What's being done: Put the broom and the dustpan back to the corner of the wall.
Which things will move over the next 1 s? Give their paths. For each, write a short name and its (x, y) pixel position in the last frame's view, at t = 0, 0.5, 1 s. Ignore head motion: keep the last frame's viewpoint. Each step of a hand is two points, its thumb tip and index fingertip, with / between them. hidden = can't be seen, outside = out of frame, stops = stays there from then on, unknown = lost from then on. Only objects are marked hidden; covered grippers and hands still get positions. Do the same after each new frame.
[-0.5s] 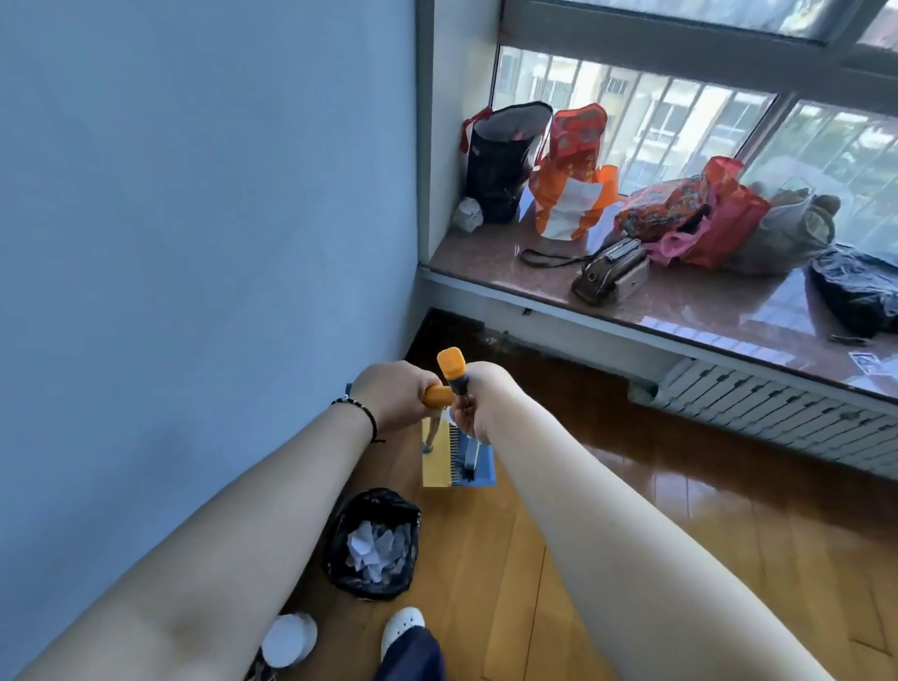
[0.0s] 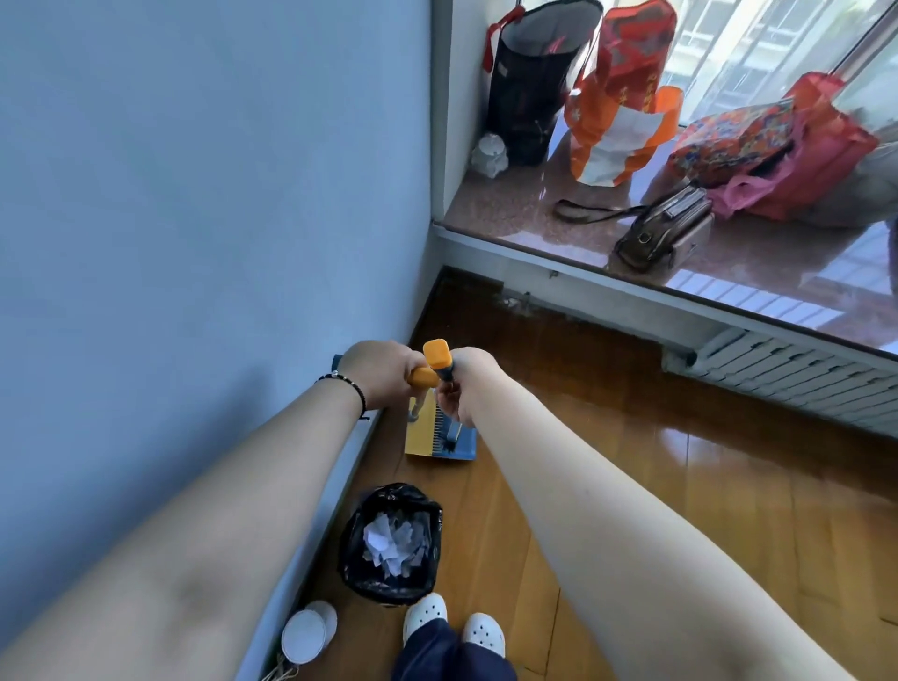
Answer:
broom with blue and orange handle: (449, 393) (403, 356) (359, 311)
yellow and blue long-handled dustpan: (427, 427) (408, 413) (395, 391)
left hand: (427, 379)/(408, 381) (381, 356)/(371, 349) (326, 349)/(330, 326)
right hand: (442, 369)/(440, 382) (404, 352)/(391, 358) (376, 321)/(374, 323)

